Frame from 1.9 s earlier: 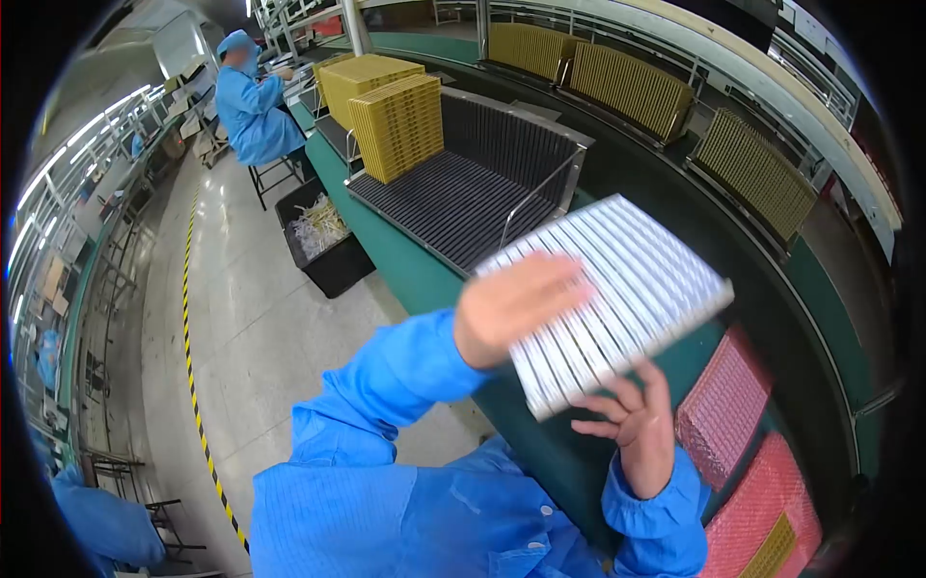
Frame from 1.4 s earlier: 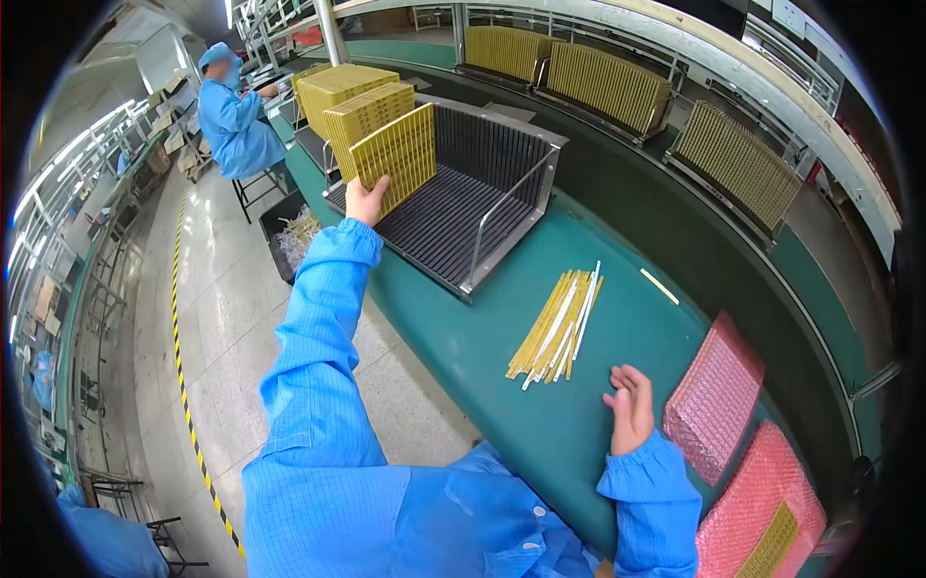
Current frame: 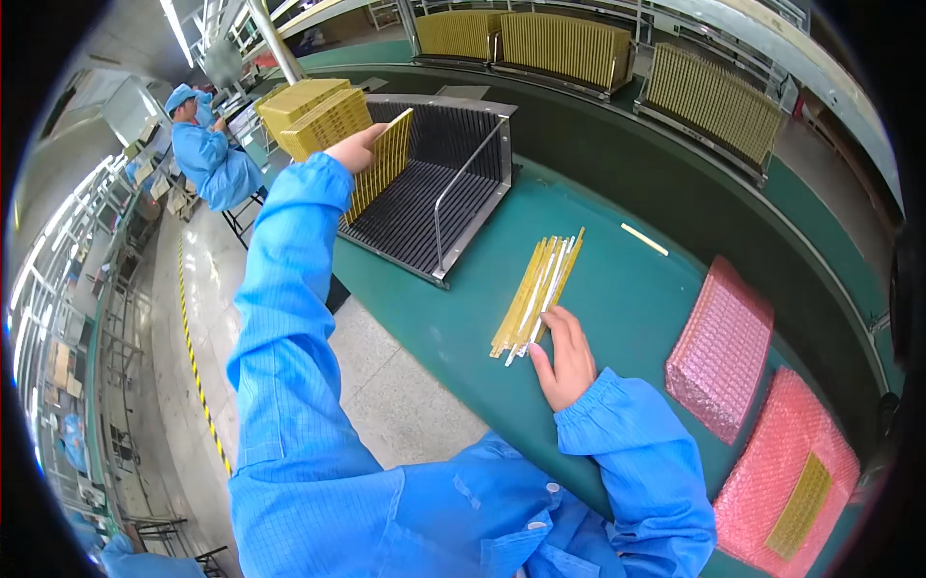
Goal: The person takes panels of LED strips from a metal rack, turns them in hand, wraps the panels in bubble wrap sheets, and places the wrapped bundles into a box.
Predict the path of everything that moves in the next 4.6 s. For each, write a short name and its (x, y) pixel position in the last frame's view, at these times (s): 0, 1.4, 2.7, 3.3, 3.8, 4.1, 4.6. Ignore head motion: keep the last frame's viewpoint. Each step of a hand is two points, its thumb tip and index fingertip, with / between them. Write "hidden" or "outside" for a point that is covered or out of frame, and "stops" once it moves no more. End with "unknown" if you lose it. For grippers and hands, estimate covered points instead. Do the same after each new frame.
white LED strip panel with yellow back: (379, 166) (610, 252) (619, 148) stops
white LED strip panel with yellow back: (799, 506) (799, 506) (799, 506) (846, 484) (774, 496) (737, 384) (710, 332)
left hand: (369, 158)/(388, 125) (563, 237)/(592, 230) (735, 473)/(767, 471) (715, 520)/(748, 507) (796, 479)/(850, 465) (710, 394)/(725, 372) (675, 345)/(682, 320)
right hand: (541, 348)/(550, 317) (576, 306)/(566, 306) (805, 492)/(809, 491) unknown

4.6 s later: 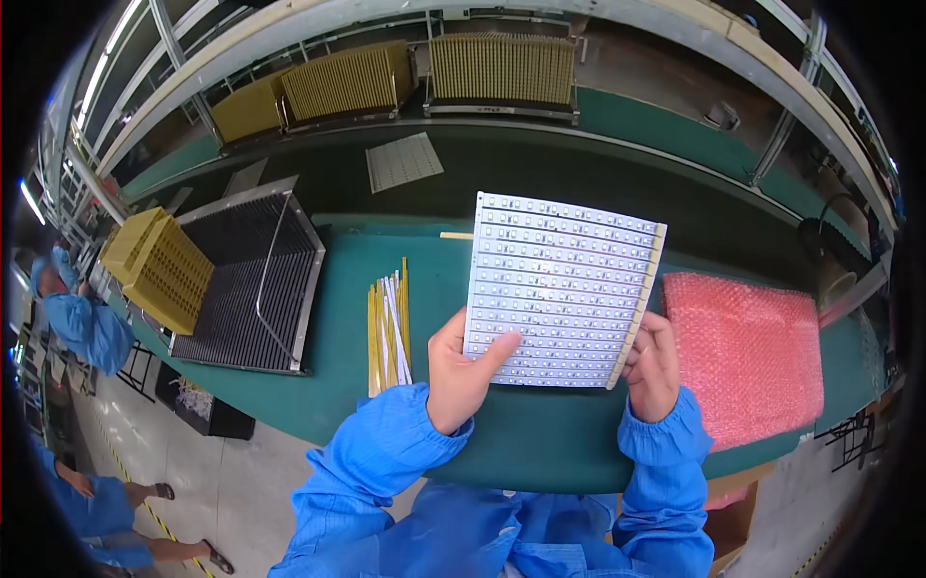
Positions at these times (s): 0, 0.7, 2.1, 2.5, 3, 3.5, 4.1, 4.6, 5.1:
white LED strip panel with yellow back: (561, 293) (567, 301) (557, 310) (558, 315) (557, 315) (558, 299) (553, 317) (538, 324) (529, 327)
left hand: (515, 336)/(512, 308) (501, 344)/(525, 326) (555, 413)/(574, 384) (555, 416)/(575, 389) (553, 415)/(572, 391) (534, 392)/(548, 366) (471, 337)/(506, 326) (455, 339)/(497, 313) (414, 339)/(467, 308)
right hand: (653, 345)/(637, 312) (644, 347)/(643, 309) (639, 361)/(639, 324) (643, 369)/(644, 332) (643, 366)/(643, 329) (626, 370)/(630, 322) (637, 336)/(614, 320) (622, 343)/(600, 329) (621, 347)/(599, 332)

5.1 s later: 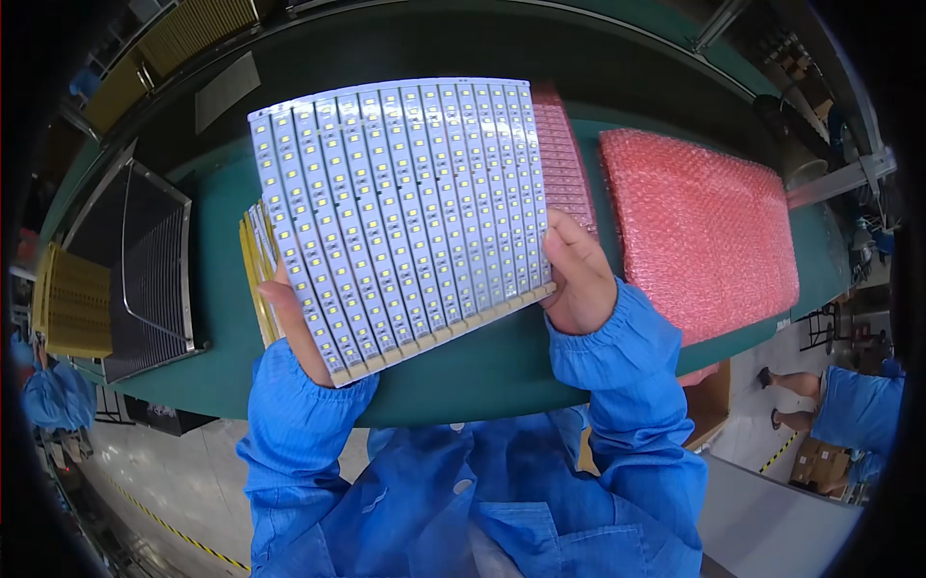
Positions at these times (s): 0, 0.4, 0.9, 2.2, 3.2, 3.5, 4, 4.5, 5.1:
white LED strip panel with yellow back: (408, 224) (409, 219) (408, 218) (446, 240) (444, 240) (448, 237) (453, 235) (349, 230) (111, 312)
left hand: (249, 289)/(322, 219) (234, 293)/(306, 213) (241, 278)/(310, 209) (307, 242)/(389, 208) (302, 232)/(387, 203) (304, 227)/(385, 199) (312, 223)/(387, 199) (226, 367)/(227, 296) (128, 355)/(119, 339)

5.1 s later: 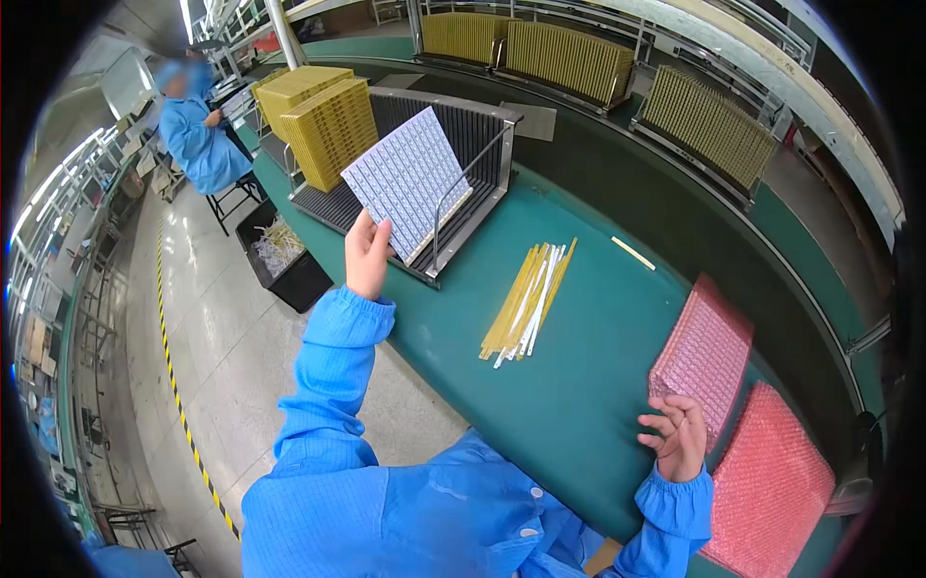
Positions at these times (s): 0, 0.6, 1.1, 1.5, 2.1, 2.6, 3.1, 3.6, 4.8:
white LED strip panel with yellow back: (408, 184) (421, 182) (439, 184) (420, 192) (571, 247) (548, 269) (580, 282) (375, 128) (390, 159)
left hand: (388, 221)/(389, 203) (393, 208)/(390, 185) (418, 131)/(406, 133) (393, 148)/(378, 152) (506, 177)/(488, 186) (508, 223)/(520, 238) (531, 255)/(526, 213) (372, 184)/(366, 167) (386, 151)/(398, 124)
right hand: (687, 416)/(672, 398) (684, 418)/(672, 399) (628, 428)/(621, 420) (629, 425)/(623, 418) (595, 381)/(584, 351) (557, 323)/(554, 319) (590, 334)/(592, 295) (633, 397)/(609, 360) (617, 388)/(597, 375)

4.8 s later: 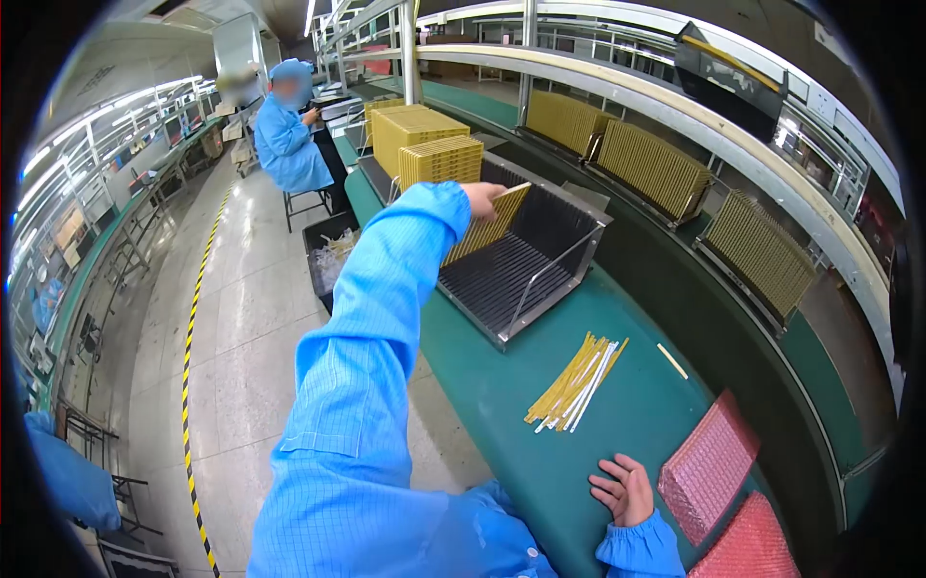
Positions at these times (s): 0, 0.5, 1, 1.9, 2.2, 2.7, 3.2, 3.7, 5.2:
white LED strip panel with yellow back: (489, 224) (530, 240) (624, 361) (581, 432) (645, 434) (708, 348) (701, 306) stops
pink bubble wrap sheet: (709, 465) (709, 465) (709, 465) (709, 465) (709, 465) (709, 465) (709, 465) (712, 465) (727, 393)
left hand: (493, 217)/(508, 196) (506, 243)/(527, 226) (579, 389)/(621, 326) (552, 442)/(572, 442) (596, 389)/(624, 358) (682, 346)/(689, 335) (679, 491)/(716, 480) (709, 476)/(729, 460) (703, 507)/(721, 490)
right hand: (637, 468)/(620, 457) (635, 467)/(620, 458) (640, 436)/(630, 411) (641, 407)/(614, 397) (658, 472)/(662, 446) (685, 480)/(664, 460) (646, 491)/(645, 474) (705, 503)/(724, 500) (751, 510)/(741, 515)

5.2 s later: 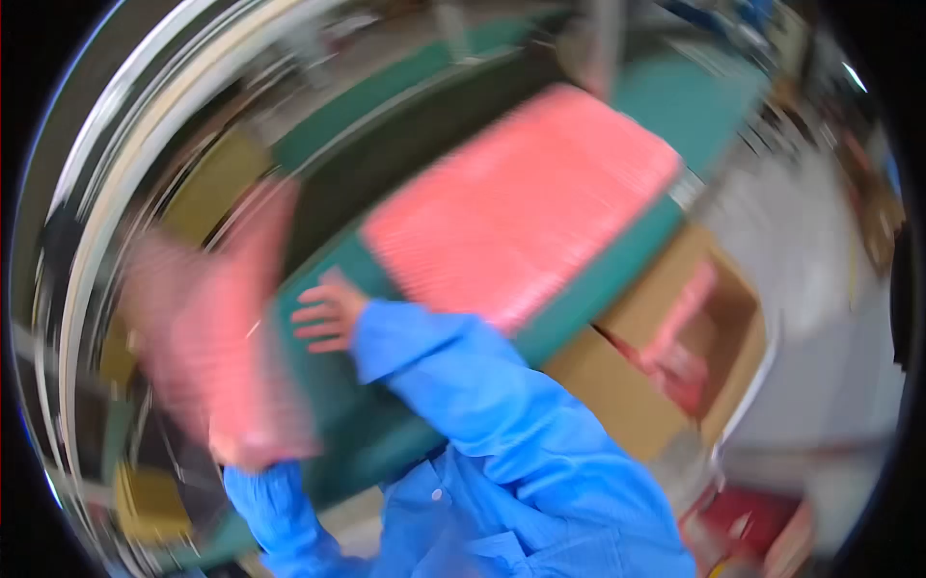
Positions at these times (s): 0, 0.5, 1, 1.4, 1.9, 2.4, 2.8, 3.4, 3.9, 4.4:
pink bubble wrap sheet: (224, 325) (289, 383) (319, 369) (326, 220) (444, 231) (477, 213) (450, 200) (447, 232) (320, 349) (320, 349)
white LED strip panel with yellow back: hidden (302, 337) (353, 349) (480, 125) (541, 167) (518, 180) (518, 180) (518, 180) (512, 148) (235, 357)
left hand: (249, 403)/(234, 387) (199, 435)/(158, 420) (260, 410)/(255, 383) (303, 348)/(289, 310) (435, 335)/(419, 298) (456, 338)/(448, 288) (472, 360)/(471, 305) (471, 372)/(462, 313) (318, 422)/(306, 392) (232, 381)/(252, 343)
right hand: (320, 281)/(309, 307) (313, 363)/(295, 329) (363, 340)/(345, 290) (514, 106)/(488, 85) (560, 137)/(548, 127) (564, 227)/(544, 197) (601, 134)/(596, 138) (586, 142)/(595, 138) (561, 75)/(567, 70) (298, 304)/(306, 290)

